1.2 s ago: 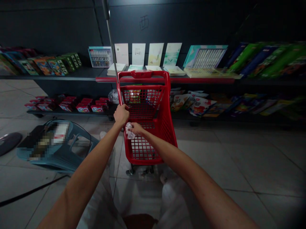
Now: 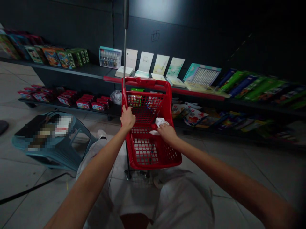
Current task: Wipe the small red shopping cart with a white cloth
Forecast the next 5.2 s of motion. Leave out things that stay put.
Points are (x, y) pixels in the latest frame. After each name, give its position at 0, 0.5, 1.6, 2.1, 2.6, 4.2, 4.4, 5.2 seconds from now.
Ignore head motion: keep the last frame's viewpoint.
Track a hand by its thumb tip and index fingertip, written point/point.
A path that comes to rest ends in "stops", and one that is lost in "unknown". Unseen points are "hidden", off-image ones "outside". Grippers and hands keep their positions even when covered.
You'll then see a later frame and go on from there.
small red shopping cart: (149, 125) (148, 124) (151, 128) (152, 129) (149, 126) (147, 124) (148, 124) (142, 122)
white cloth: (160, 125) (150, 157) (154, 144) (158, 117) (157, 146) hidden (154, 151) (156, 148)
left hand: (131, 115)/(133, 108) (130, 115)/(130, 102) (136, 123)/(130, 107) (135, 122)/(131, 106) (133, 119)/(129, 104) (133, 116)/(130, 102) (132, 116)/(130, 102) (128, 113)/(126, 100)
right hand: (157, 132)/(159, 131) (160, 160)/(156, 161) (160, 145)/(159, 146) (161, 123)/(162, 123) (161, 148)/(160, 145) unknown

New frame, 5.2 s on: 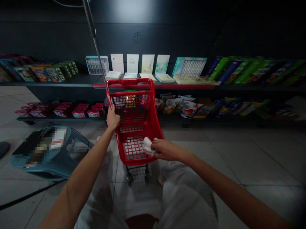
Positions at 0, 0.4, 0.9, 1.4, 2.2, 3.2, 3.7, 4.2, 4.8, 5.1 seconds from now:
small red shopping cart: (134, 123) (134, 123) (134, 125) (133, 122) (136, 121) (149, 121) (151, 117) (155, 117) (161, 116) (160, 115)
white cloth: (149, 146) (136, 150) (139, 149) (142, 143) (149, 141) (155, 124) (149, 128) (144, 129) (138, 126) (137, 123)
left hand: (118, 116)/(115, 104) (117, 116)/(114, 105) (123, 140)/(128, 137) (123, 137)/(128, 137) (119, 132)/(119, 117) (128, 132)/(127, 125) (131, 139)/(130, 144) (125, 138)/(130, 141) (125, 134)/(128, 132) (127, 133)/(125, 134)
right hand: (155, 153)/(153, 153) (141, 155)/(138, 153) (140, 155)/(142, 154) (147, 149)/(146, 149) (155, 144)/(155, 142) (161, 120)/(160, 120) (152, 123)/(154, 125) (148, 127)/(149, 127) (141, 125)/(142, 126) (142, 123)/(142, 123)

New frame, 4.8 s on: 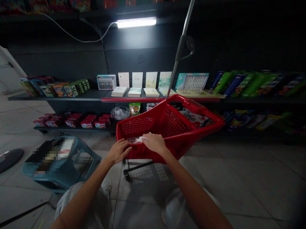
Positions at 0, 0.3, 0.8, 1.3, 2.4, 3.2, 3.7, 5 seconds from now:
small red shopping cart: (164, 130) (162, 129) (157, 127) (157, 126) (155, 125) (156, 124) (156, 125) (162, 125)
white cloth: (140, 139) (139, 137) (162, 125) (159, 124) (177, 114) (176, 112) (177, 117) (177, 119)
left hand: (128, 147)/(131, 145) (129, 146)/(127, 147) (128, 140)/(126, 141) (126, 139)/(125, 140) (124, 136)/(124, 133) (123, 135)/(123, 131) (124, 135)/(124, 133) (131, 134)/(129, 132)
right hand: (143, 138)/(144, 139) (145, 137)/(144, 137) (166, 125)/(167, 124) (161, 128)/(159, 126) (179, 121)/(179, 115) (178, 118)/(178, 112) (176, 122)/(175, 118) (177, 128)/(174, 123)

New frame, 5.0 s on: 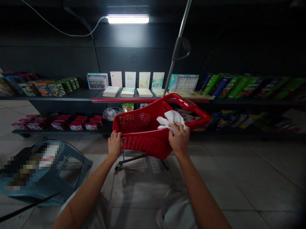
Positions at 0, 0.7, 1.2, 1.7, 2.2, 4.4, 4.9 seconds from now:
small red shopping cart: (156, 127) (158, 127) (157, 125) (157, 126) (157, 126) (163, 126) (163, 128)
white cloth: (171, 120) (139, 125) (148, 125) (174, 126) (150, 127) hidden (136, 133)
right hand: (171, 129)/(168, 125) (141, 136)/(136, 131) (153, 134)/(147, 128) (178, 134)/(179, 129) (154, 133)/(152, 130) unknown

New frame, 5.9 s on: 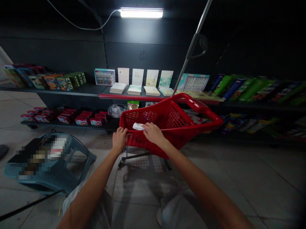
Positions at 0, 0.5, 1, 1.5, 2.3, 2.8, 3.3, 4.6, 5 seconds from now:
white cloth: (139, 127) (156, 124) (152, 124) (150, 122) (152, 121) (157, 126) (172, 132) (140, 134) (166, 136)
left hand: (129, 134)/(128, 133) (129, 134)/(129, 129) (132, 141)/(132, 127) (128, 137)/(130, 124) stops
right hand: (145, 130)/(143, 127) (161, 129)/(159, 125) (157, 132)/(154, 124) (157, 131)/(151, 123) (160, 131)/(152, 123) (163, 136)/(159, 131) (172, 140)/(173, 138) (142, 137)/(141, 136) (172, 140)/(173, 142)

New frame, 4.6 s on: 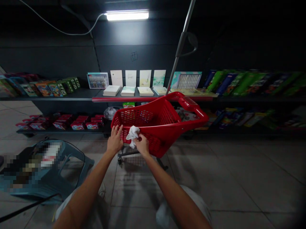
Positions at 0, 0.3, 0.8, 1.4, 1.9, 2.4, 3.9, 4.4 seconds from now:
white cloth: (133, 135) (160, 136) (147, 137) (133, 138) (167, 134) (145, 140) hidden hidden
left hand: (120, 139)/(122, 126) (121, 138)/(123, 125) (123, 139)/(124, 126) (122, 139)/(124, 126) (123, 140)/(123, 126) (124, 141)/(124, 126) (124, 142)/(124, 128) (126, 143)/(125, 128)
right hand: (135, 139)/(135, 138) (166, 140)/(167, 141) unknown

